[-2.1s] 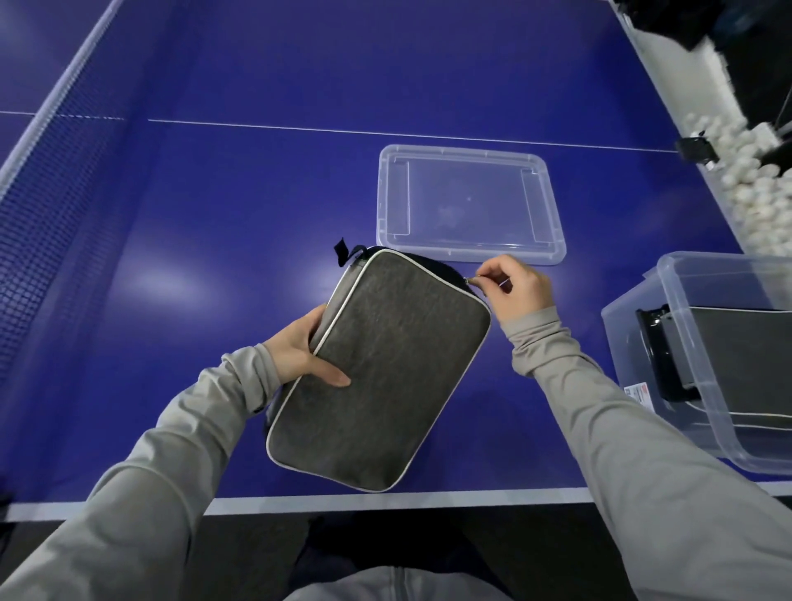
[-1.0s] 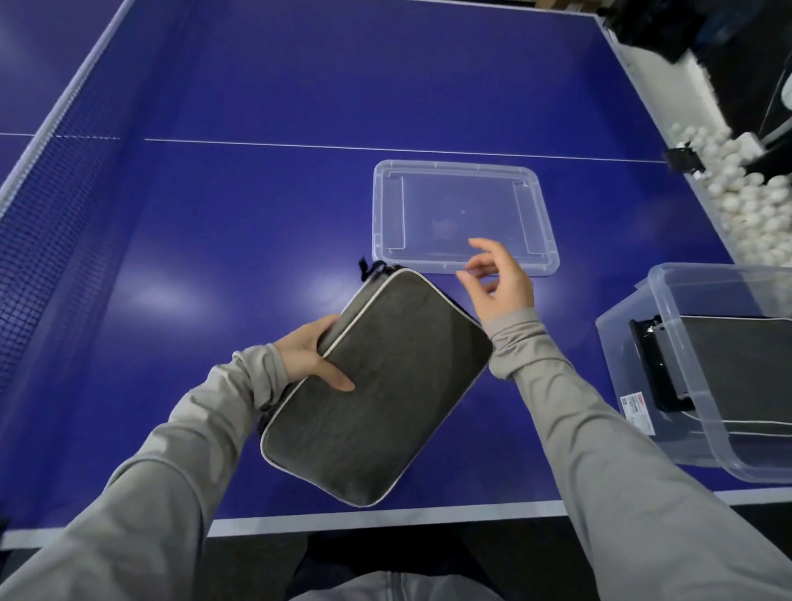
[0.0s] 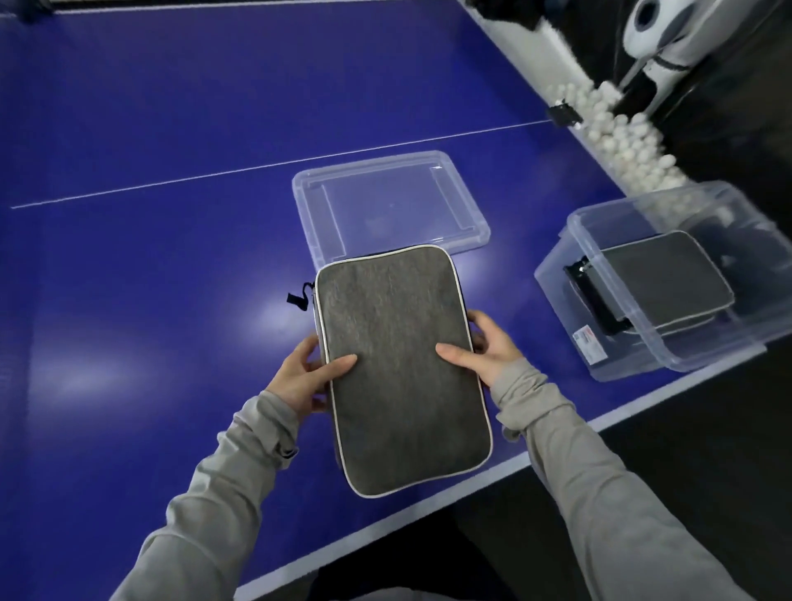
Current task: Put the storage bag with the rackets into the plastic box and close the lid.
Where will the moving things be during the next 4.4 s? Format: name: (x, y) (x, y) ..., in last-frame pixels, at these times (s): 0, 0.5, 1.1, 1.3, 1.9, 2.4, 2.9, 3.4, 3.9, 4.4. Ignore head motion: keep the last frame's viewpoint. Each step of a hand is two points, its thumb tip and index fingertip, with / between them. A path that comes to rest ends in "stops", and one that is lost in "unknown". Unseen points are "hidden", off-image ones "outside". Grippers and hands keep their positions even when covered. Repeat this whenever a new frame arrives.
grey zippered racket bag with white piping: (403, 368) (493, 280) (731, 255) (739, 265) (718, 248) (662, 276) (646, 282) (645, 284) (658, 278) (660, 269)
left hand: (351, 360)/(342, 345) (465, 303)/(448, 285) (627, 272)/(662, 264) (681, 236)/(657, 219) (674, 258)/(642, 225) (675, 283)/(606, 271) (645, 287)/(594, 274) (643, 289)/(598, 277) (646, 288)/(601, 269) (634, 234)/(601, 207)
right hand: (437, 350)/(450, 316) (633, 324)/(623, 297) outside outside outside (735, 249)/(725, 231) (717, 260)/(707, 247) (715, 259)/(704, 250) (723, 253)/(726, 222) (666, 230)/(654, 194)

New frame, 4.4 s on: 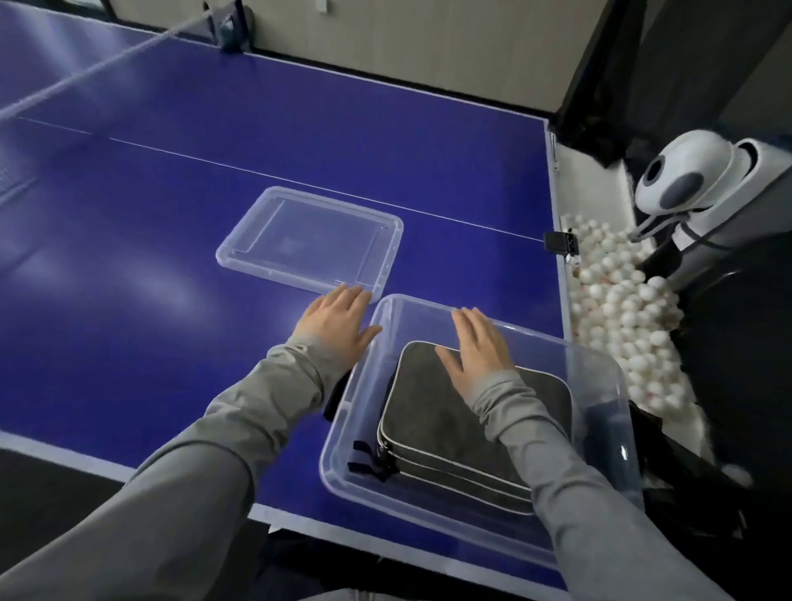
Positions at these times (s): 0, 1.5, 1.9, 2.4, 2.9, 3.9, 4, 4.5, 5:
clear plastic box lid: (314, 242) (324, 251) (315, 254) (337, 227) (426, 286) (473, 417) stops
left hand: (378, 320)/(368, 282) (247, 256)/(228, 228) (239, 246)/(220, 241) (241, 232)/(214, 219) (308, 287)/(278, 263) (367, 432)/(334, 393) (367, 431)/(335, 399) (368, 375)/(316, 352) (368, 377)/(339, 395)
right hand: (439, 342)/(456, 305) (365, 285)/(387, 288) (365, 274)/(390, 271) (395, 252)/(421, 245) (520, 354)/(545, 340) (604, 535)/(639, 512) (604, 535)/(639, 512) (597, 433)/(631, 441) (595, 440)/(641, 458)

